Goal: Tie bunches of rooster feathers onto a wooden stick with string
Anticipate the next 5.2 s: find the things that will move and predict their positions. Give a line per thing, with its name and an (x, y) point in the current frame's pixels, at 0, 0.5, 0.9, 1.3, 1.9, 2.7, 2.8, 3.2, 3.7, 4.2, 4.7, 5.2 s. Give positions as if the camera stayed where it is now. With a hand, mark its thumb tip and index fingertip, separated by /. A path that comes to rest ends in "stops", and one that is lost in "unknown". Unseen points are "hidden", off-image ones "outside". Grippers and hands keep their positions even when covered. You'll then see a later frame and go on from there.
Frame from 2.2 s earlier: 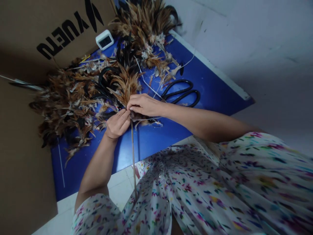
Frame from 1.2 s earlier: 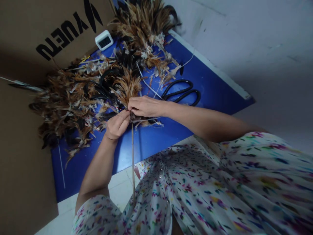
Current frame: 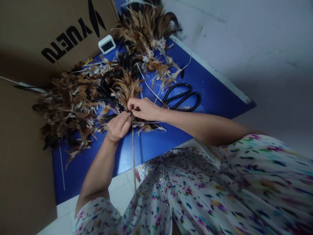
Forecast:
white binding string: (146, 122) (147, 122) (147, 121) (145, 121) (140, 119) (139, 117) (139, 117) (139, 118) (134, 116) stops
left hand: (129, 121)/(133, 118) (129, 122)/(133, 119) (129, 122)/(133, 119) (130, 118)/(132, 116) (131, 113)/(129, 115) stops
right hand: (135, 112)/(129, 112) (133, 112)/(130, 114) (134, 113)/(132, 114) (133, 110)/(131, 111) (131, 111)/(132, 107) (138, 107)/(133, 106) (137, 108)/(133, 109) stops

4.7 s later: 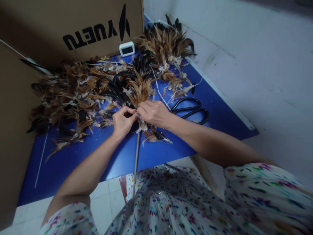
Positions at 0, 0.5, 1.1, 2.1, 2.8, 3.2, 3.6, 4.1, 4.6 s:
white binding string: (140, 117) (141, 118) (142, 118) (143, 119) (147, 119) (148, 117) (149, 116) (149, 115) (151, 114)
left hand: (139, 113)/(135, 114) (139, 113)/(135, 114) (139, 114)/(136, 114) (139, 114)/(137, 115) (140, 112)/(135, 114) (139, 112)/(133, 113) (138, 111)/(131, 113) (135, 108)/(129, 112) (134, 106)/(127, 110)
right hand: (139, 110)/(140, 113) (139, 110)/(139, 111) (140, 111)/(139, 111) (142, 110)/(139, 112) (144, 109)/(142, 112) (145, 110)/(144, 112) (146, 110)/(145, 111) (147, 107)/(148, 108) (148, 105)/(148, 107)

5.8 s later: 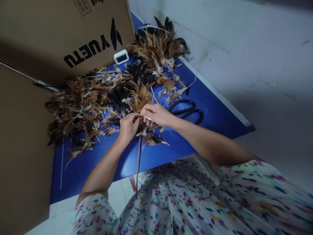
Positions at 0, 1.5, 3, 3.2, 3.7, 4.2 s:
white binding string: (150, 119) (143, 120) stops
left hand: (139, 118)/(141, 117) (139, 117)/(137, 118) (140, 120)/(136, 116) (139, 119)/(134, 115) (137, 119)/(140, 117) (136, 118)/(138, 119)

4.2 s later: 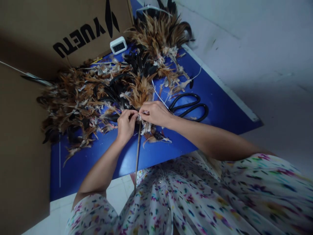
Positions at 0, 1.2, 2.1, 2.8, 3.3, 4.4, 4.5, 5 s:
right hand: (141, 113)/(140, 116) (140, 113)/(140, 114) (141, 112)/(140, 114) (142, 114)/(142, 116) (147, 114)/(146, 117) (153, 114)/(151, 118) (153, 114)/(151, 118) (143, 114)/(143, 116)

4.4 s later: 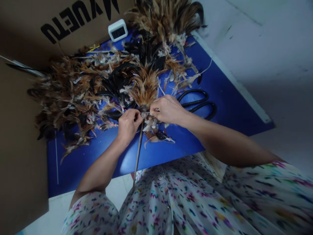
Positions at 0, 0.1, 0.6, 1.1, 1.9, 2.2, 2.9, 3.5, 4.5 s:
wooden stick with tied rooster feathers: (144, 108) (144, 108) (139, 104) (116, 107) (107, 105) (106, 98) (103, 80) (110, 86) (122, 93)
large black-handled scissors: (183, 107) (183, 107) (183, 107) (183, 107) (180, 108) (192, 89) (168, 100) (165, 105) (164, 109)
white binding string: (148, 114) (148, 113) (141, 111) (143, 106) (141, 102) (148, 92) (145, 93) (145, 98) (150, 104)
left hand: (138, 115)/(140, 115) (138, 115)/(139, 115) (141, 109)/(136, 107) (120, 113)/(107, 103) (105, 107)/(105, 109) (107, 104)/(101, 102) (111, 92)/(106, 91) (116, 97)/(113, 96) (123, 100)/(119, 101)
right hand: (156, 111)/(153, 116) (156, 111)/(153, 115) (144, 111)/(144, 113) (162, 93)/(155, 96) (197, 110)/(182, 97) (201, 100)/(206, 72) (174, 122)/(170, 88) (169, 126)/(166, 95) (167, 122)/(162, 99)

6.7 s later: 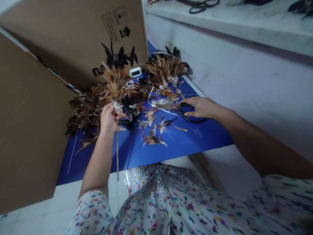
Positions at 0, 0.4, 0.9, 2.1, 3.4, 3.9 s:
wooden stick with tied rooster feathers: (116, 101) (103, 98) (107, 106) (133, 103) (121, 104) (118, 101)
left hand: (115, 104)/(113, 105) (105, 104)/(102, 105) (109, 109)/(106, 110) (131, 115)/(132, 115) (123, 117)/(132, 117) (121, 114)/(129, 114)

